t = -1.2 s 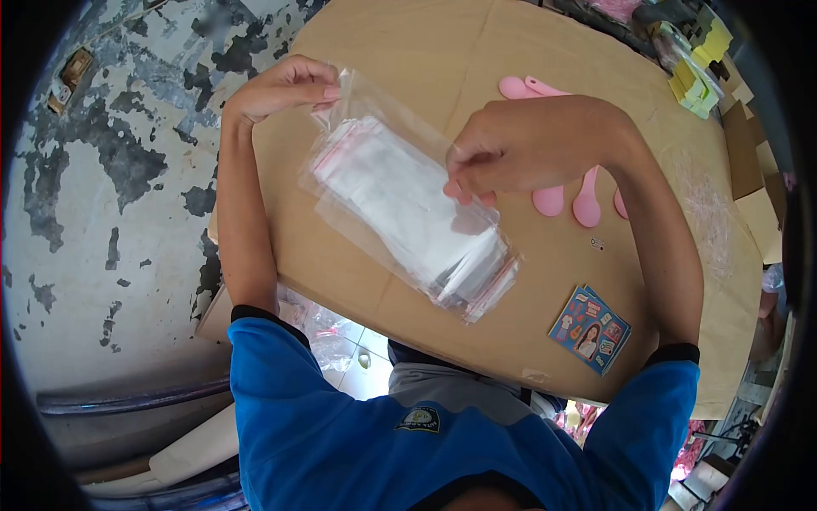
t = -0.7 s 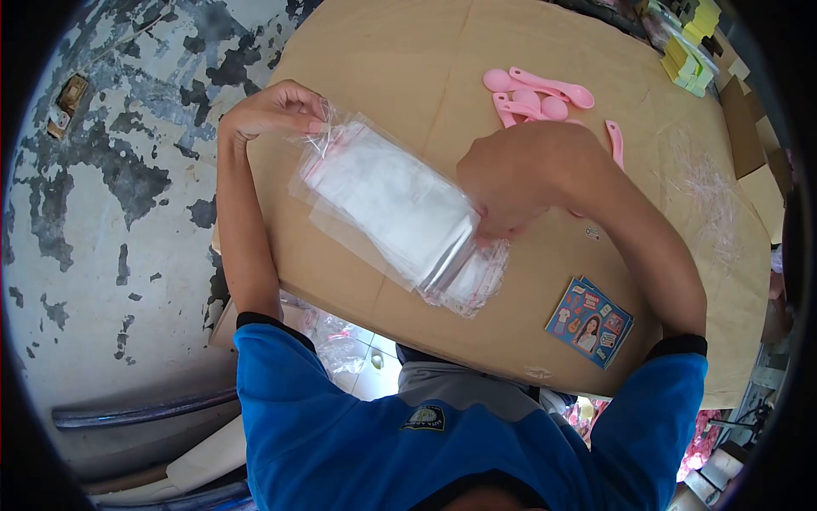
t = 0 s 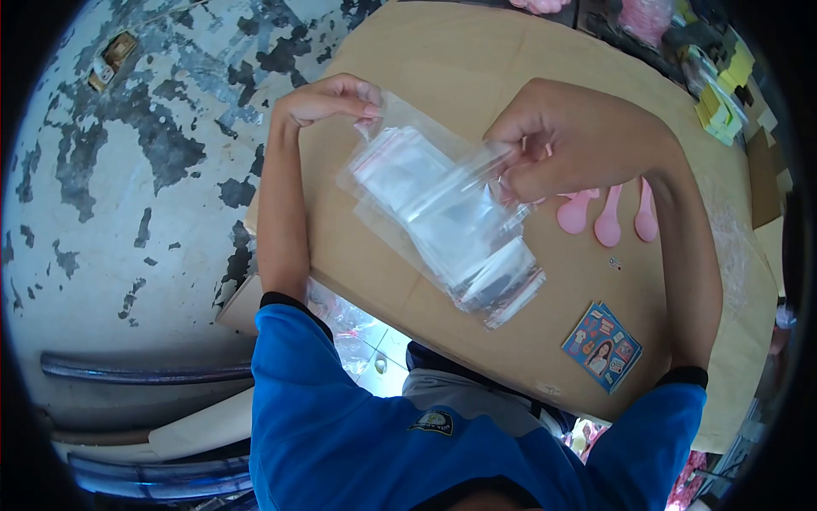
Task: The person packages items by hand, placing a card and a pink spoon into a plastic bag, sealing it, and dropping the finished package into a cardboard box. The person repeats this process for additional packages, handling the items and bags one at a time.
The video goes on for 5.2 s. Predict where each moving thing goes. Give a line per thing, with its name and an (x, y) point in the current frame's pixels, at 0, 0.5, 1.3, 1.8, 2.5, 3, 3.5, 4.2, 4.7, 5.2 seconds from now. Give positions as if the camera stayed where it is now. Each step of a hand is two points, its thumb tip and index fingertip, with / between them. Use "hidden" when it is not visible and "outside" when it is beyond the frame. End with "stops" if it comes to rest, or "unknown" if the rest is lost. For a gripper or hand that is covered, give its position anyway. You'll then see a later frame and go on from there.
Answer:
clear plastic bag: (440, 160) (475, 109) (497, 96) (576, 105) (495, 79) (482, 72) (492, 76) (513, 81) (534, 120) (526, 140)
blue printed card: (601, 346) (601, 346) (601, 346) (601, 346) (630, 273) (579, 146) (567, 152) (547, 152) (524, 125) (516, 146)
left hand: (377, 114)/(367, 122) (364, 137)/(363, 137) (451, 73)/(459, 54) (614, 106)/(631, 129) (532, 73)/(547, 78) (530, 80)/(540, 84) (549, 104)/(557, 102) (552, 112)/(561, 116) (582, 181)/(577, 101) (577, 176)/(578, 105)
right hand: (518, 186)/(548, 184) (513, 84)/(490, 68) (564, 65)/(532, 56) (644, 192)/(625, 162) (630, 271)/(625, 261) (581, 135)/(566, 124) (572, 148)/(558, 131) (565, 160)/(551, 155) (570, 160)/(549, 133) (562, 171)/(546, 150)

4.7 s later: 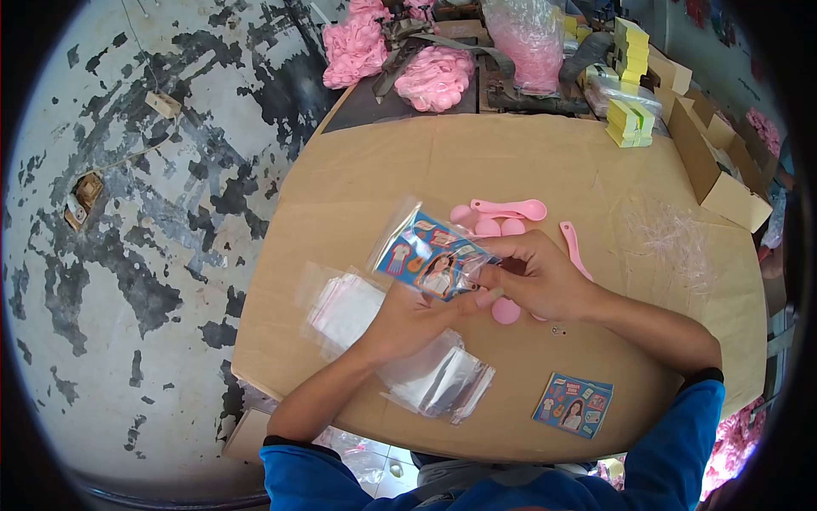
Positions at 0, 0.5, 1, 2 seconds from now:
clear plastic bag: (434, 255) (429, 279) (394, 250) (390, 236)
blue printed card: (431, 257) (424, 280) (370, 254) (364, 242)
pink plastic spoon: (511, 208) (511, 208) (506, 212) (523, 182)
left hand: (485, 294)/(468, 220) (472, 299)/(463, 234) (422, 245)/(393, 209) (403, 233)/(381, 189)
right hand: (473, 278)/(453, 258) (468, 290)/(453, 273) (515, 244)/(504, 230) (538, 176)/(523, 183)

